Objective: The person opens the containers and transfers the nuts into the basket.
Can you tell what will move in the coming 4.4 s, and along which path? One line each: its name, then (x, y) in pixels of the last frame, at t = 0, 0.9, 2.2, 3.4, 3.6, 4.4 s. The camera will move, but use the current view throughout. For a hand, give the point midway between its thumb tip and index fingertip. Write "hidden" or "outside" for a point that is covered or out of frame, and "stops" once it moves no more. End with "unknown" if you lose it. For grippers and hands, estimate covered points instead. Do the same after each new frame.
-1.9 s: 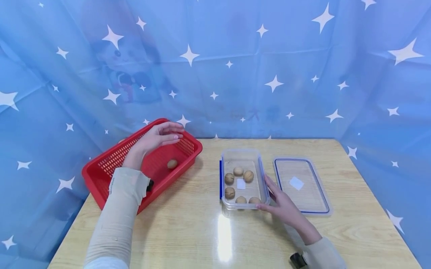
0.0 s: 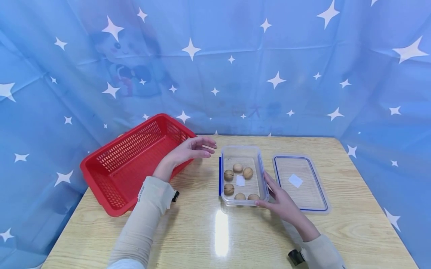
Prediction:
light brown walnut: (253, 198) (253, 198) (255, 197) (258, 196) (258, 195) (254, 184)
left hand: (218, 150) (242, 170) (261, 198) (264, 198) (264, 197) (261, 187)

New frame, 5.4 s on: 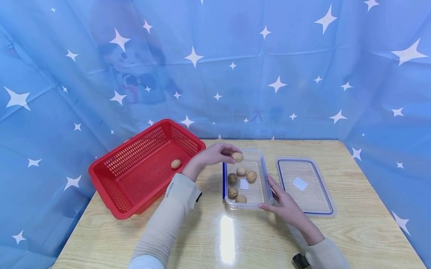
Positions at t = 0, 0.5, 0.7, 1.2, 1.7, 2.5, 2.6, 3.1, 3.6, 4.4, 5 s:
light brown walnut: (237, 157) (214, 137) (203, 131) (182, 126) (168, 130) (165, 141) (166, 143) (169, 151) (170, 156) (173, 158) (169, 167)
left hand: (244, 158) (220, 138) (209, 132) (187, 126) (173, 130) (170, 142) (171, 144) (175, 152) (175, 157) (173, 156) (173, 144)

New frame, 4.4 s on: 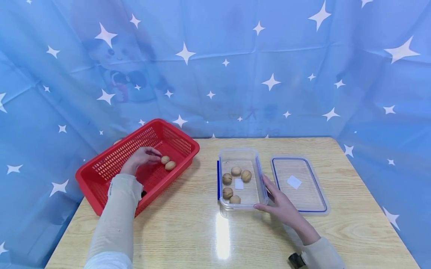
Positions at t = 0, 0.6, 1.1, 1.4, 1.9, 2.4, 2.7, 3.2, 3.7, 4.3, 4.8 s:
light brown walnut: (165, 160) (162, 169) stops
light brown walnut: (246, 176) (246, 176) (246, 176) (246, 176) (246, 176) (246, 176) (246, 176) (246, 176) (246, 176) (247, 175) (253, 185)
left hand: (166, 156) (166, 144) (168, 132) (172, 126) (186, 120) (208, 122) (219, 128) (236, 144) (250, 163) (258, 173) (261, 183)

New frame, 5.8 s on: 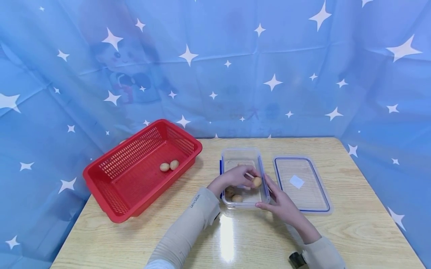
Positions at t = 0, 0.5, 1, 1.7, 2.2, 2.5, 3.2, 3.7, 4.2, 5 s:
light brown walnut: (257, 182) (255, 175) (247, 162) (223, 143) (194, 132) (173, 132) (160, 143) (160, 152) (158, 161) (159, 163)
left hand: (263, 182) (260, 175) (252, 162) (228, 143) (199, 131) (178, 131) (165, 143) (165, 152) (164, 160) (162, 154)

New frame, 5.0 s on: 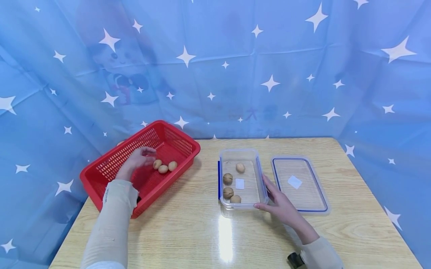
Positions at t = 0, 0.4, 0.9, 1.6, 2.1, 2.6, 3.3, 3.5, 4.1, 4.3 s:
light brown walnut: (240, 168) (240, 168) (240, 168) (240, 168) (240, 168) (240, 168) (240, 168) (240, 168) (244, 167) (251, 171)
left hand: (160, 155) (162, 148) (169, 135) (199, 128) (221, 136) (235, 148) (247, 156) (250, 158) (254, 165) (258, 171)

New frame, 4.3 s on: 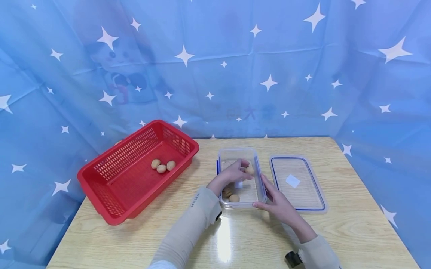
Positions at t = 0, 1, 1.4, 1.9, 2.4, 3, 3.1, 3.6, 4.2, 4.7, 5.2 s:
light brown walnut: (250, 170) (248, 169) (228, 150) (187, 129) (157, 137) (148, 151) (149, 154) (149, 163) (152, 167) stops
left hand: (256, 170) (255, 168) (235, 150) (194, 129) (163, 135) (155, 151) (156, 154) (156, 162) (157, 163) (158, 159) (159, 151)

